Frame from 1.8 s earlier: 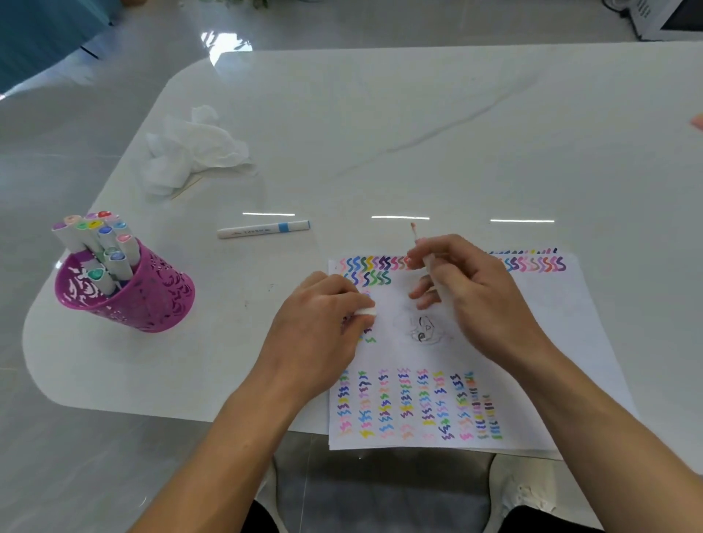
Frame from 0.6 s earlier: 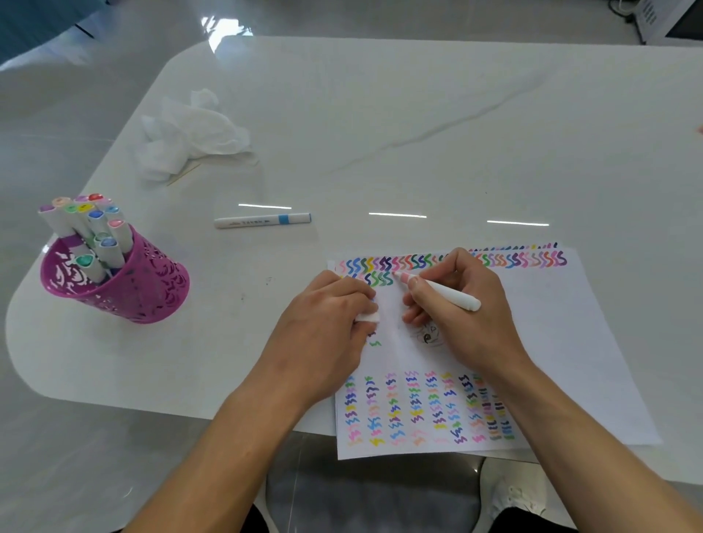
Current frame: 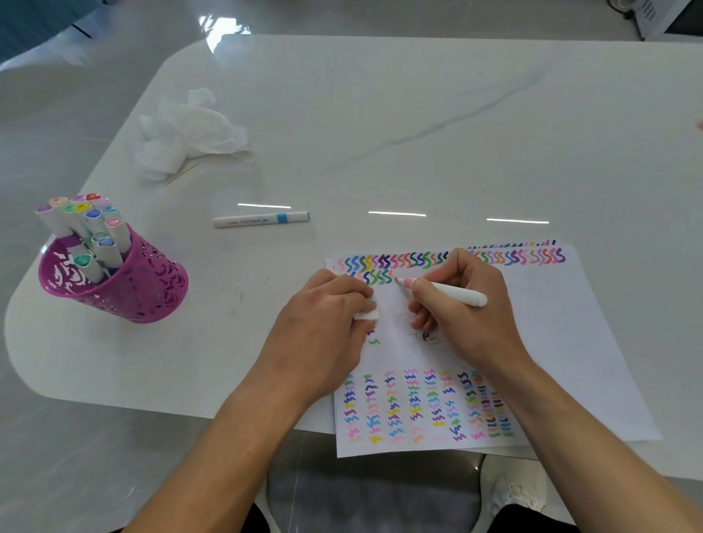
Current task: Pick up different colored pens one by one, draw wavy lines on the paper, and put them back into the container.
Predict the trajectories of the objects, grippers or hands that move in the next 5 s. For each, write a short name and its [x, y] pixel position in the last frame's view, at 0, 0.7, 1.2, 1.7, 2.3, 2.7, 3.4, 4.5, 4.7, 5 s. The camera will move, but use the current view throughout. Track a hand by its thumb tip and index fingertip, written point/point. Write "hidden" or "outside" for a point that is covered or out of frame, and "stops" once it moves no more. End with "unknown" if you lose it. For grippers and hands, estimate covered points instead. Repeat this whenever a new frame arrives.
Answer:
white marker with pink band: [443, 290] [465, 246] [444, 253] [417, 259] [341, 236] [173, 240] [70, 252] [95, 256] stops
white marker with blue band: [261, 220] [261, 220] [261, 220] [261, 220] [261, 220] [261, 220] [261, 220] [261, 220] [262, 218] [257, 244]
left hand: [370, 323]/[374, 303] [365, 307]/[368, 288] [364, 278]/[374, 265] [369, 280]/[384, 268] [324, 242]/[319, 226] [162, 227]/[165, 203] [58, 242]/[50, 216] [275, 257]/[273, 218] [280, 242]/[275, 197] [281, 254]/[284, 233]
right hand: [410, 279]/[430, 289] [429, 250]/[427, 251] [426, 250]/[418, 257] [408, 255]/[403, 263] [402, 254]/[398, 246] [399, 262]/[397, 265] [394, 272]/[389, 274] [418, 264]/[412, 264] [424, 271]/[417, 268] [418, 272]/[411, 269]

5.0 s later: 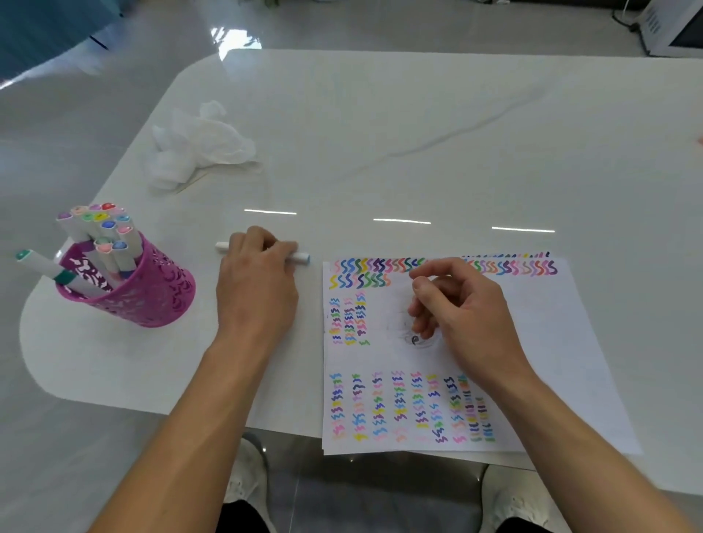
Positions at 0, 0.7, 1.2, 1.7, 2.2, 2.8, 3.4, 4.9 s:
white marker with blue band: [263, 252] [362, 261] [398, 296] [400, 312] [417, 305] [430, 284] [436, 294] [448, 274]
left hand: [286, 262]/[290, 242] [363, 265]/[354, 234] [374, 288]/[378, 274] [367, 303]/[378, 298] [368, 288]/[372, 279] [379, 326]/[385, 312] [376, 327]/[389, 313] [377, 311]/[378, 296]
right hand: [419, 282]/[412, 279] [372, 283]/[372, 253] [383, 295]/[390, 301] [378, 303]/[397, 324] [389, 291]/[403, 317] [403, 275]/[418, 275] [411, 283]/[424, 288] [416, 270]/[417, 258]

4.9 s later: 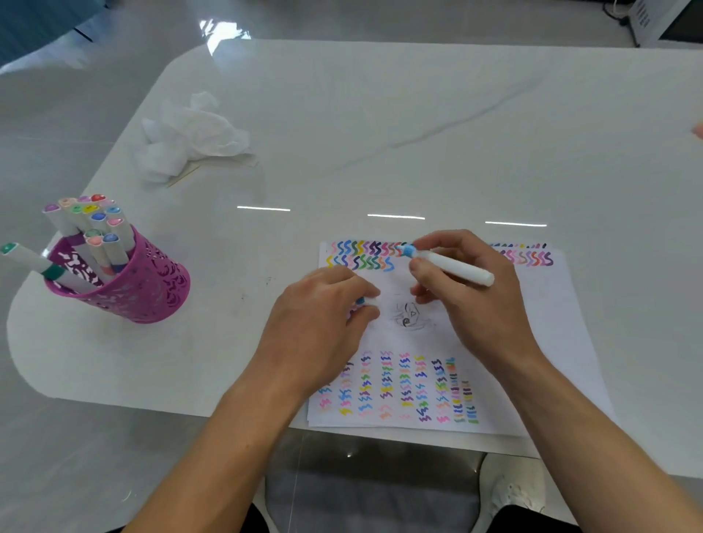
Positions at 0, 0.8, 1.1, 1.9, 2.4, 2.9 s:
white marker with blue band: [447, 264] [432, 259] [428, 251] [339, 262] [86, 235] [38, 259]
left hand: [376, 302]/[377, 288] [359, 271]/[374, 267] [364, 269]/[378, 259] [323, 254]/[319, 242] [60, 230]/[58, 197] [21, 250]/outside
right hand: [415, 261]/[416, 248] [418, 250]/[409, 257] [416, 245]/[410, 250] [401, 257]/[400, 274] [364, 272]/[368, 280] [362, 269]/[361, 278]

